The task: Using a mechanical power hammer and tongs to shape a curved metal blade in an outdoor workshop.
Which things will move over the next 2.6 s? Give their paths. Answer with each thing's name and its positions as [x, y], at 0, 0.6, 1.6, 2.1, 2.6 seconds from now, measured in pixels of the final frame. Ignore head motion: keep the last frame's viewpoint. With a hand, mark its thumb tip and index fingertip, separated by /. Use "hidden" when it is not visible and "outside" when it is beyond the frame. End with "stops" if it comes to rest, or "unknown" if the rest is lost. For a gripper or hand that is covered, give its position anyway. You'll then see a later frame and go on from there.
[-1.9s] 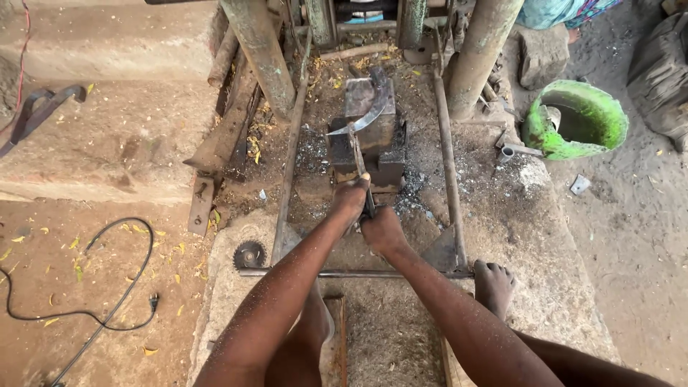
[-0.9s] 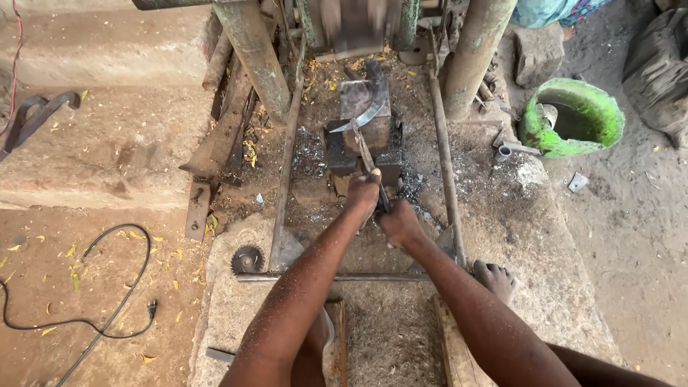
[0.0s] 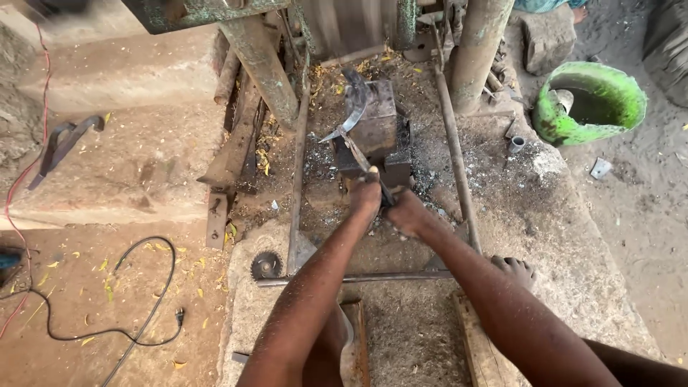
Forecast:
long metal tongs: [365, 167] [344, 181] [349, 178] [352, 182] [361, 212]
curved grey sickle blade: [357, 110] [354, 120] [361, 121] [367, 120] [368, 143]
left hand: [375, 172]/[376, 179] [348, 187]/[355, 201] [354, 181]/[359, 193] [356, 187]/[360, 201] [365, 218]/[372, 230]
right hand: [384, 212]/[385, 217] [350, 228]/[354, 239] [352, 221]/[355, 222] [351, 227]/[356, 234] [372, 261]/[372, 257]

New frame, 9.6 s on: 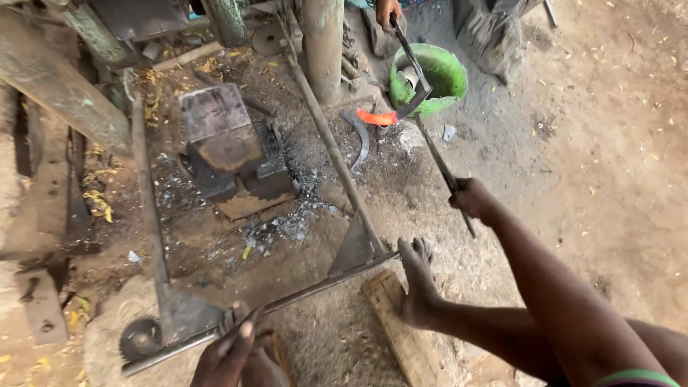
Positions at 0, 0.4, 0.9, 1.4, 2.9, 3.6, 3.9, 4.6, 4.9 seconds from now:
long metal tongs: [444, 170] [457, 156] [429, 168] [320, 172] [298, 186] [303, 166] stops
curved red-hot sickle blade: [391, 117] [396, 119] [373, 135] [265, 115] [216, 115] [220, 109] [220, 106] [240, 123] [222, 112]
left hand: [245, 327]/[257, 316] [242, 347]/[254, 339] [282, 322]/[287, 310] [324, 296]/[323, 286] [315, 286]/[312, 266] [319, 182]/[315, 189] [326, 184]/[324, 192] [332, 179]/[327, 185] [326, 177]/[326, 186]
right hand: [449, 198]/[448, 189] [467, 184]/[465, 175] [431, 192]/[432, 196] [317, 202]/[317, 202] [301, 220]/[298, 219] [310, 201]/[308, 203] [318, 201]/[315, 203] [319, 200]/[318, 204] [315, 196]/[316, 199]

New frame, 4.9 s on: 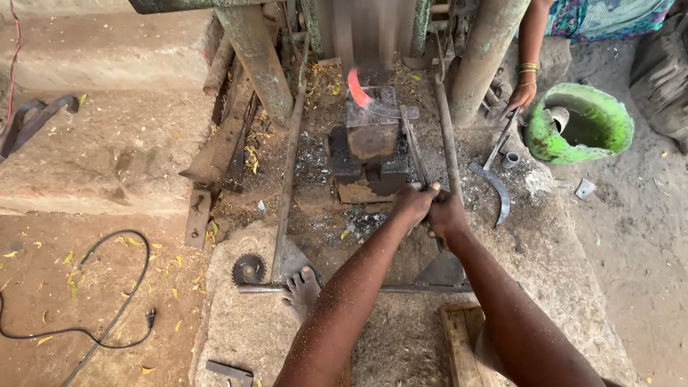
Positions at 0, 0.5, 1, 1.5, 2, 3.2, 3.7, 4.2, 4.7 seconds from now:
long metal tongs: [420, 168] [413, 164] [425, 170] [435, 169] [445, 176] [447, 169] [427, 165] [409, 159] [445, 167]
curved red-hot sickle blade: [369, 104] [360, 105] [364, 112] [368, 119] [366, 121] [376, 114] [375, 103] [362, 100] [385, 109]
left hand: [437, 185]/[433, 195] [433, 184]/[429, 194] [448, 191]/[447, 202] [463, 188]/[459, 200] [473, 189]/[471, 203] [472, 189]/[465, 202] [440, 186]/[433, 199] [422, 180]/[418, 192] [467, 188]/[462, 203]
right hand: [422, 200]/[421, 203] [420, 199]/[421, 202] [437, 208]/[436, 216] [450, 209]/[452, 218] [460, 210]/[462, 218] [456, 208]/[457, 219] [420, 202]/[421, 209] [402, 195]/[402, 203] [448, 210]/[453, 216]

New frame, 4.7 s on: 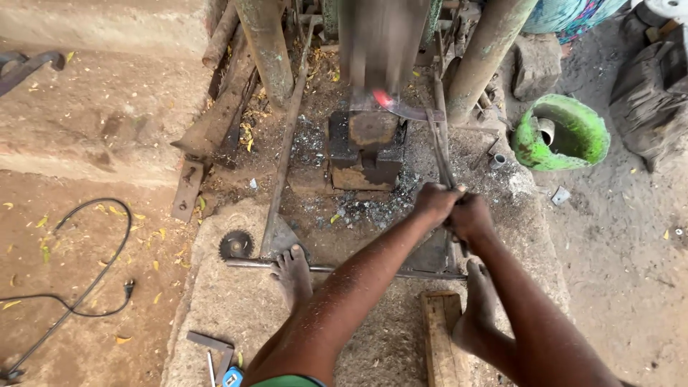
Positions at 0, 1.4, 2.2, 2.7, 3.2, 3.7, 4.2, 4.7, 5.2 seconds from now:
long metal tongs: [444, 167] [447, 163] [433, 155] [448, 160] [453, 162] [458, 172] [453, 176] [424, 161] [412, 136]
curved red-hot sickle blade: [392, 105] [386, 107] [384, 108] [379, 105] [380, 109] [381, 113] [398, 117] [391, 100] [391, 81]
left hand: [462, 188]/[455, 202] [476, 180]/[469, 193] [452, 174]/[448, 184] [473, 175]/[463, 188] [481, 179]/[477, 195] [482, 189]/[474, 206] [467, 202]/[455, 209] [430, 180]/[425, 184] [410, 157]/[406, 169]
right hand: [443, 207]/[447, 213] [456, 202]/[460, 210] [433, 193]/[435, 200] [454, 197]/[458, 203] [465, 201]/[468, 206] [469, 208]/[470, 215] [447, 216]/[449, 227] [405, 192]/[415, 195] [382, 173]/[393, 174]

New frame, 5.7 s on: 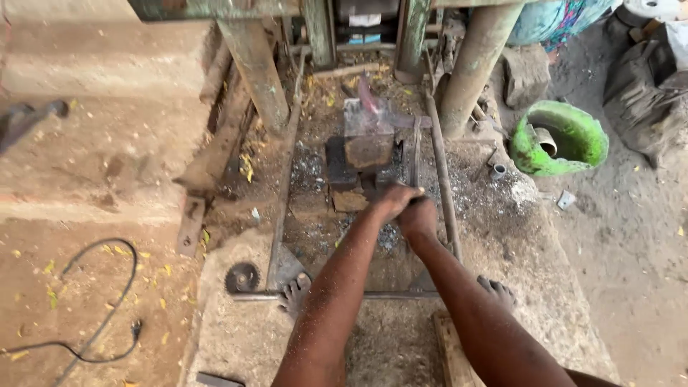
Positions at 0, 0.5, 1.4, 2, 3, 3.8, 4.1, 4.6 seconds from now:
long metal tongs: [416, 170] [434, 177] [462, 191] [441, 188] [445, 195] [357, 222] [375, 210] [372, 193]
curved red-hot sickle blade: [380, 114] [404, 126] [406, 138] [394, 137] [392, 148] [327, 138] [377, 140] [365, 136]
left hand: [422, 189]/[416, 197] [443, 198]/[437, 208] [480, 208]/[471, 223] [456, 208]/[450, 219] [463, 215]/[457, 229] [393, 233]/[390, 238] [392, 224]/[378, 230] [388, 195]/[388, 207]
right hand: [393, 207]/[404, 206] [416, 220]/[429, 221] [459, 234]/[471, 235] [430, 236]/[447, 235] [440, 245]/[453, 245] [384, 281]/[384, 274] [377, 269]/[386, 279] [389, 244]/[394, 253]

